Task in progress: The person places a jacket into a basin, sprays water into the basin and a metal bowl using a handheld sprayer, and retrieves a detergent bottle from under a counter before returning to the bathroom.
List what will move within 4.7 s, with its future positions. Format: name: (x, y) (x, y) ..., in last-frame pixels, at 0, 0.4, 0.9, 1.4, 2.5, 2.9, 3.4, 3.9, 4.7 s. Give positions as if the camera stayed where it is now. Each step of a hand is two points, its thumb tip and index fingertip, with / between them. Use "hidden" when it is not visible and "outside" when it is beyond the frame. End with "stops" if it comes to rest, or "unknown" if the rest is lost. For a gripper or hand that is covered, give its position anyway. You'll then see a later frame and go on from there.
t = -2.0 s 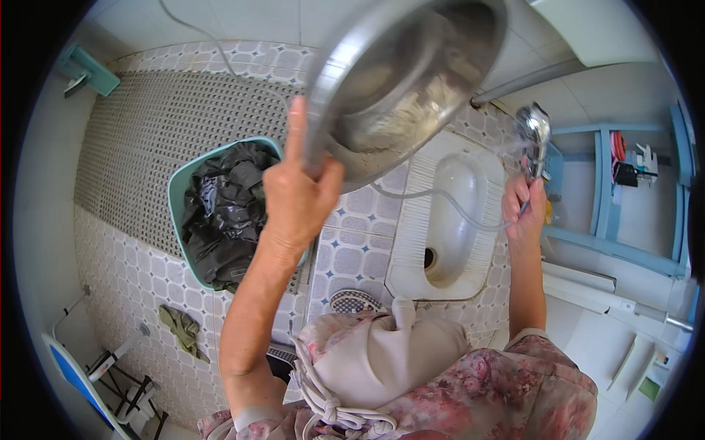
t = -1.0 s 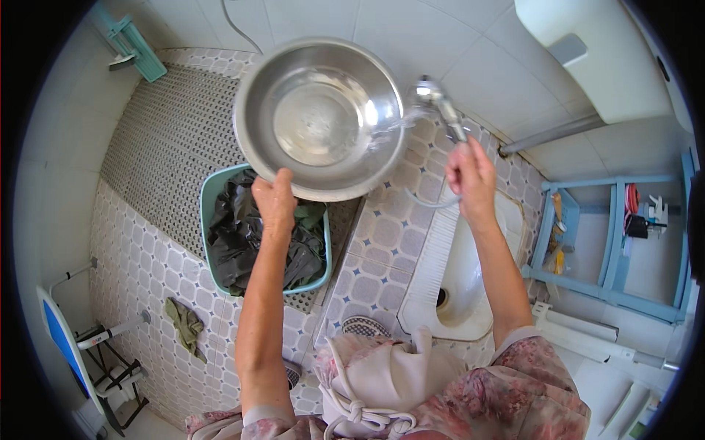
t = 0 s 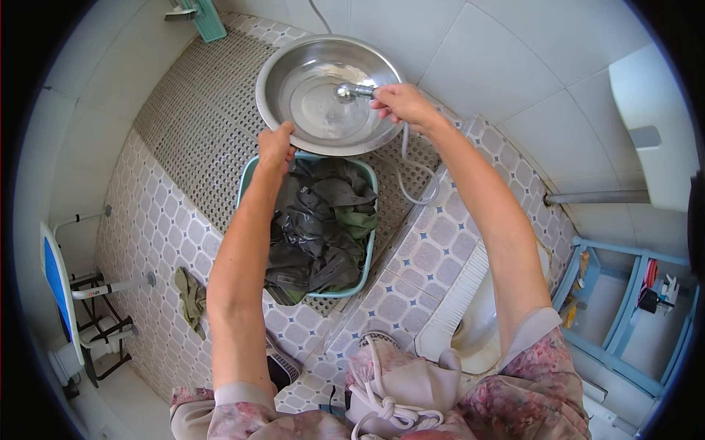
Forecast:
stainless steel bowl: (331, 95) (309, 104) (307, 99) (310, 91) stops
chrome handheld shower sprayer: (358, 91) (321, 123) (309, 123) (320, 119) hidden hidden hidden hidden hidden
left hand: (290, 125)/(290, 132) (265, 128)/(265, 136) (244, 142)/(232, 143) (216, 265)/(222, 256) outside outside outside outside outside
right hand: (377, 94)/(372, 101) (332, 121)/(335, 129) (322, 124)/(326, 114) (334, 124)/(337, 109) (156, 311)/(170, 294) (102, 316)/(106, 301) (107, 390)/(109, 381) outside unknown

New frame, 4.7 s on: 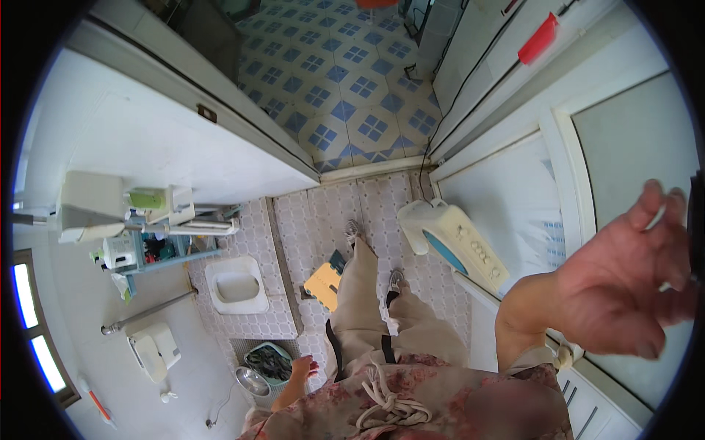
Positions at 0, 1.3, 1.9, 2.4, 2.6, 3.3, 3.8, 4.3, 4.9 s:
pink detergent bottle: hidden (169, 108) (169, 108) (169, 108) (169, 108) (169, 108) (177, 120) (176, 116) (211, 63)
pink bottle cap: hidden (156, 107) (156, 107) hidden hidden hidden hidden hidden (202, 69)
left hand: (311, 358)/(313, 357) (291, 248)/(294, 246) (332, 206)/(334, 205) (310, 131)/(314, 133) (308, 129)/(314, 133) (386, 70)/(389, 73) (390, 50)/(394, 53) (387, 46)/(392, 50) (318, 55)/(321, 60)

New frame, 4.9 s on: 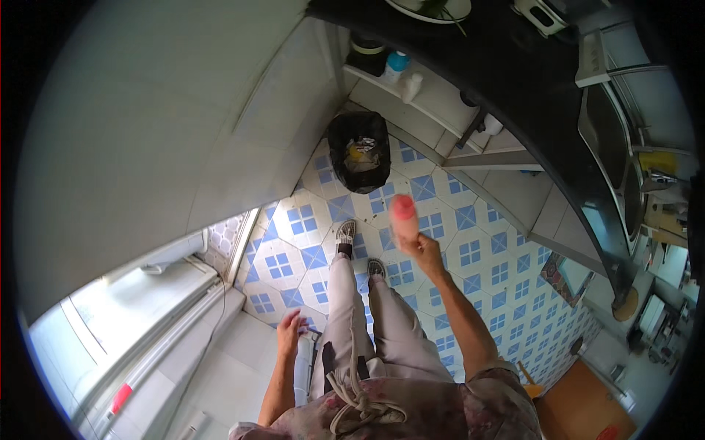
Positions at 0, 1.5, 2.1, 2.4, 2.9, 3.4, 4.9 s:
pink detergent bottle: (404, 221) (163, 342) (108, 274) (86, 241) (84, 206) (70, 173) (103, 59)
pink bottle cap: (402, 203) (123, 371) (65, 303) (48, 269) (47, 219) (46, 177) (81, 84)
left hand: (298, 319)/(299, 313) (168, 335)/(162, 335) (109, 271)/(102, 268) (91, 239)/(84, 233) (86, 198)/(86, 203) (79, 170)/(79, 176) (97, 95)/(98, 92)
right hand: (404, 242)/(405, 241) (203, 328)/(201, 321) (144, 264)/(146, 258) (118, 234)/(122, 229) (111, 204)/(116, 200) (97, 174)/(101, 169) (116, 66)/(122, 64)

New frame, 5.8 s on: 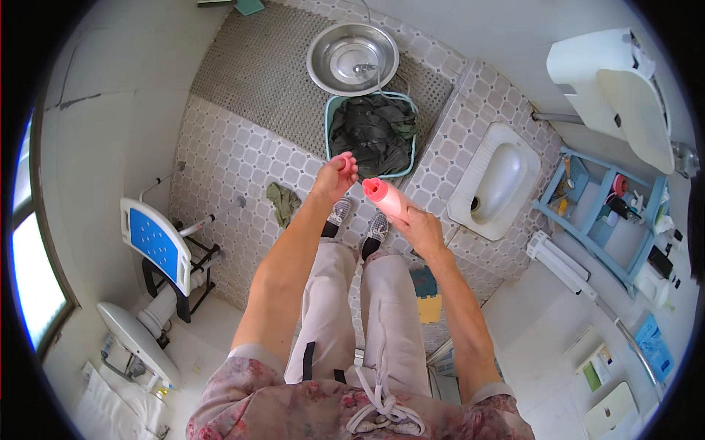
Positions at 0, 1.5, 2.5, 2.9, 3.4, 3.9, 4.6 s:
pink detergent bottle: (387, 199) (381, 198) (377, 179) (372, 172) (371, 172) (369, 164) (371, 171)
pink bottle cap: (346, 165) hidden (325, 146) (336, 161) (333, 172) stops
left hand: (344, 160)/(350, 153) (351, 127)/(355, 113) (325, 148)/(329, 146) (336, 150)/(342, 154) (330, 163)/(339, 163) (328, 163)/(336, 163) (327, 160)/(333, 161)
right hand: (391, 219)/(405, 218) (377, 211)/(385, 210) (377, 192)/(384, 194) (371, 183)/(381, 190) (370, 183)/(381, 189) (367, 177)/(378, 183) (368, 183)/(380, 189)

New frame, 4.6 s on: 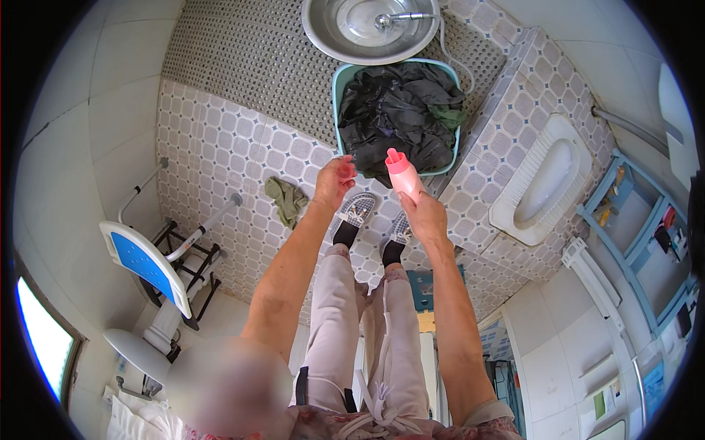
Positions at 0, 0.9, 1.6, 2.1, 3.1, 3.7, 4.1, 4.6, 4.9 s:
pink detergent bottle: (404, 177) (408, 185) (407, 193) (421, 219) (438, 265) (450, 283) (450, 293) (415, 355) (415, 393)
pink bottle cap: (347, 170) (349, 173) (359, 161) (352, 158) (360, 148) (386, 188) (411, 248) (416, 388) outside
left hand: (343, 158)/(350, 158) (338, 163)/(351, 157) (353, 155)/(359, 148) (365, 167)/(361, 150) (366, 162)/(380, 137) (384, 192)/(412, 184) (409, 267)/(424, 230) (412, 389)/(435, 378) outside
right hand: (401, 197)/(416, 201) (405, 205)/(419, 208) (400, 223)/(412, 214) (409, 253)/(423, 241) (418, 303)/(432, 286) (426, 320)/(443, 302) (427, 325)/(441, 313) (393, 373)/(412, 362) (397, 403)/(416, 392)

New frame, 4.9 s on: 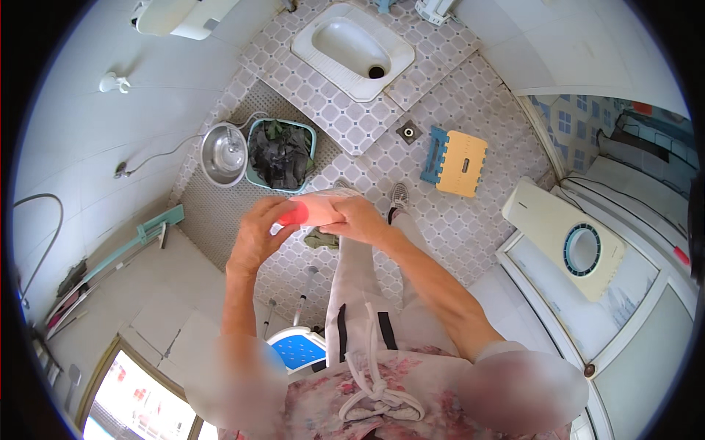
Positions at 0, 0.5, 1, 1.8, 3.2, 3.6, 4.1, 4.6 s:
pink detergent bottle: (317, 210) (352, 183) (334, 184) (541, 181) (659, 135) (654, 107) (636, 69) (599, 18)
pink bottle cap: (287, 214) (316, 184) (305, 174) (612, 196) (662, 131) (653, 100) (633, 59) (591, 8)
left hand: (293, 225)/(290, 204) (331, 191)/(313, 175) (322, 169)/(314, 138) (606, 193)/(623, 187) (654, 135)/(649, 136) (659, 115)/(653, 113) (639, 78)/(632, 78) (609, 38)/(608, 41)
right hand: (328, 227)/(328, 210) (361, 210)/(362, 184) (330, 209)/(346, 195) (547, 200)/(530, 190) (663, 149)/(652, 140) (660, 118)/(650, 113) (643, 77)/(637, 83) (607, 28)/(606, 33)

